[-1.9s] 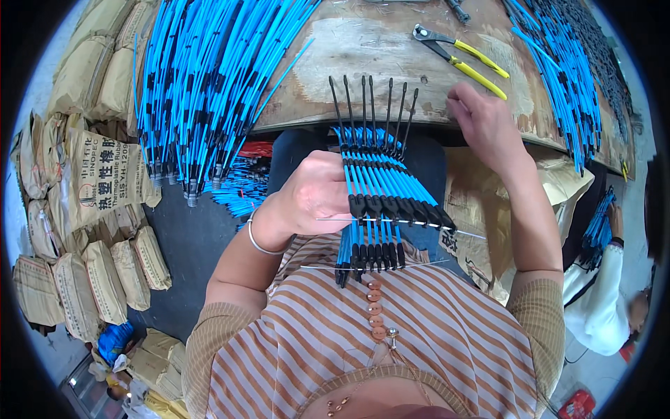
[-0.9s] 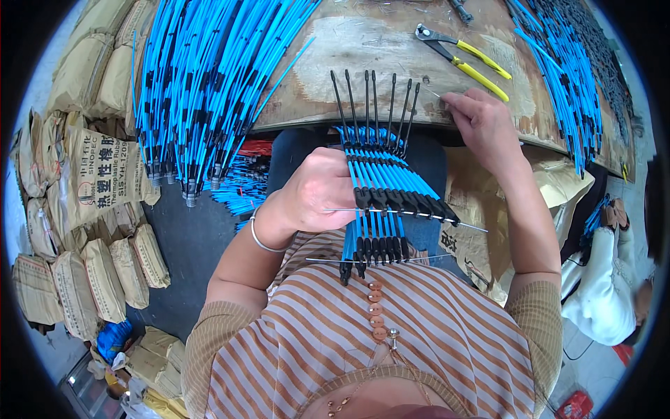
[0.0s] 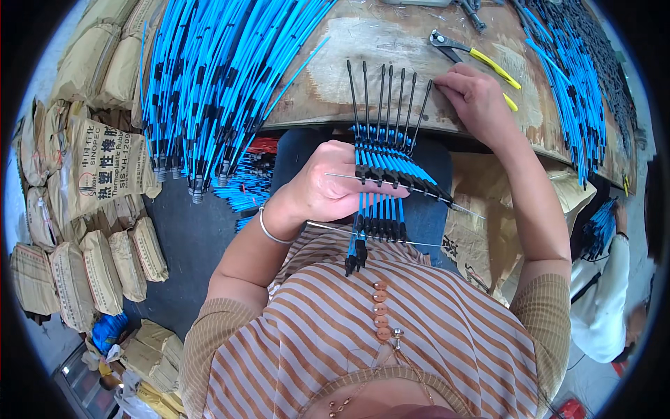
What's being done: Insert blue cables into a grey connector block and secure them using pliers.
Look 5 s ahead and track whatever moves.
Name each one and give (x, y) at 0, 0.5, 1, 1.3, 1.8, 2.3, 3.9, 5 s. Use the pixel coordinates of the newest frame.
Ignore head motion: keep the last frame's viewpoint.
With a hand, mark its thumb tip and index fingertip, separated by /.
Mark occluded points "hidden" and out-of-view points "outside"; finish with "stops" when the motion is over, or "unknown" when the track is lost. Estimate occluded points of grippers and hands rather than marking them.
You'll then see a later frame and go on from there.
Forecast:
bundle of blue ribs with black joints: (382, 163) (378, 160) (376, 156) (370, 160) (368, 156) (371, 159) (367, 149) (367, 145)
thin metal wire: (433, 82) (431, 79) (424, 72) (418, 71) hidden hidden hidden hidden
left hand: (377, 196)/(393, 194) (375, 196)/(393, 191) (380, 193)/(397, 184) (373, 194)/(388, 182) (375, 194)/(389, 184) (374, 193)/(391, 184) (376, 188)/(386, 180) unknown
right hand: (447, 88)/(441, 81) (443, 83)/(437, 78) (437, 77)/(430, 69) (433, 77)/(426, 70) (423, 68)/(407, 53) (424, 80)/(398, 70) (420, 80)/(398, 70) (412, 72)/(396, 67)

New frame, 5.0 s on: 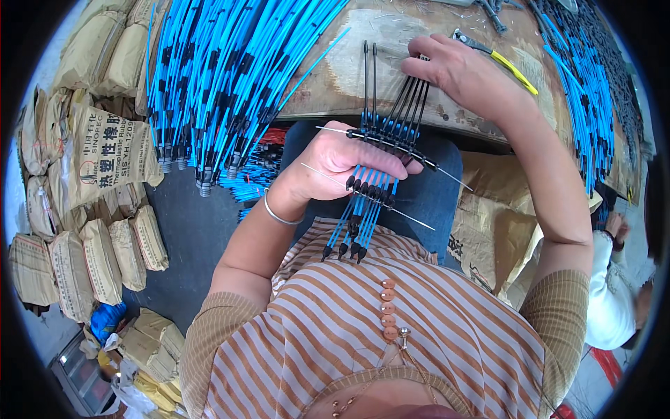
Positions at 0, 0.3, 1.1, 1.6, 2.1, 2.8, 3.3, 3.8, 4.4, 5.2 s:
bundle of blue ribs with black joints: (385, 141) (383, 141) (381, 143) (378, 143) (379, 142) (388, 251) (381, 169) (390, 167) (367, 183) (384, 175)
right hand: (434, 70)/(419, 64) (434, 71)/(418, 64) (429, 70)/(412, 63) (424, 67)/(410, 62) (421, 65)/(404, 59) (412, 162)/(387, 156) (399, 200)/(378, 193) (374, 179)/(395, 155) (357, 182)/(374, 166) (367, 172)/(379, 156)

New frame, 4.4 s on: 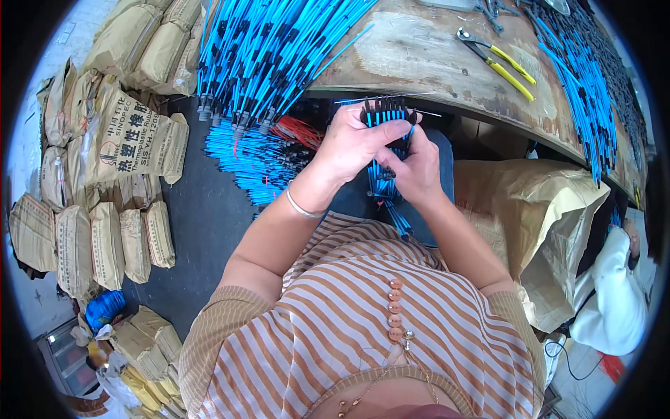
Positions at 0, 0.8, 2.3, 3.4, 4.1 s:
bundle of blue ribs with black joints: (385, 147) (401, 140) (397, 148) (381, 149) (376, 146)
grey plastic connector hub: hidden hidden (372, 51) (351, 95) (343, 96)
left hand: (405, 134)/(412, 114) (371, 110)/(375, 104) (361, 49)/(364, 31) (340, 101)/(348, 67) (356, 122)/(345, 72)
right hand: (376, 150)/(392, 135) (386, 140)/(396, 127) (385, 150)/(390, 138) (374, 148)/(382, 136) (364, 145)/(376, 129)

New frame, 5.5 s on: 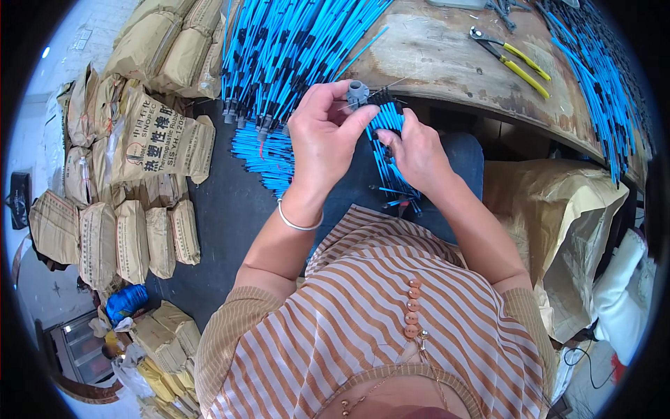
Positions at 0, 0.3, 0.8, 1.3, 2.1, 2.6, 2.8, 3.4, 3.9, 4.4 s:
bundle of blue ribs with black joints: (388, 145) (385, 150) (384, 160) (396, 161) (399, 144) (379, 157) (373, 162) (371, 177) (385, 183) (372, 173)
grey plastic connector hub: (357, 94) (358, 103) (362, 126) (385, 115) (381, 99) (354, 114) (343, 111) (336, 125) (354, 148) (339, 130)
left hand: (368, 113)/(356, 89) (362, 121)/(354, 91) (361, 140)/(365, 104) (383, 132)/(394, 93) (392, 124)/(374, 91) (364, 137)/(356, 104) (362, 130)/(353, 102) (366, 137)/(358, 115) (379, 166)/(383, 139) (372, 137)/(368, 123)
right hand: (380, 135)/(394, 126) (382, 127)/(394, 127) (381, 147)/(390, 152) (396, 143)/(392, 154) (395, 139)/(400, 140) (378, 145)/(391, 143) (371, 142)/(386, 145) (362, 147)/(374, 154) (384, 167)/(386, 153) (373, 157)/(370, 147)

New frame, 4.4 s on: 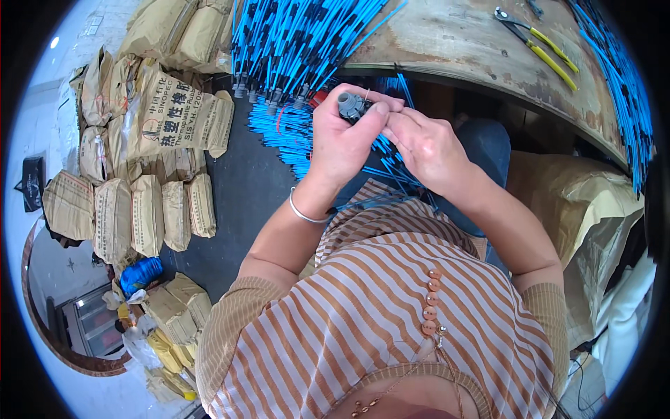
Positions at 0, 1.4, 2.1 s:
bundle of blue ribs with black joints: (385, 153) (380, 169) (373, 167)
grey plastic connector hub: (351, 106) (346, 128) (340, 122)
left hand: (386, 114)/(382, 100) (375, 136)/(376, 120) (371, 130)/(370, 119)
right hand: (387, 136)/(383, 125) (391, 141)/(391, 142) (397, 153)/(385, 142)

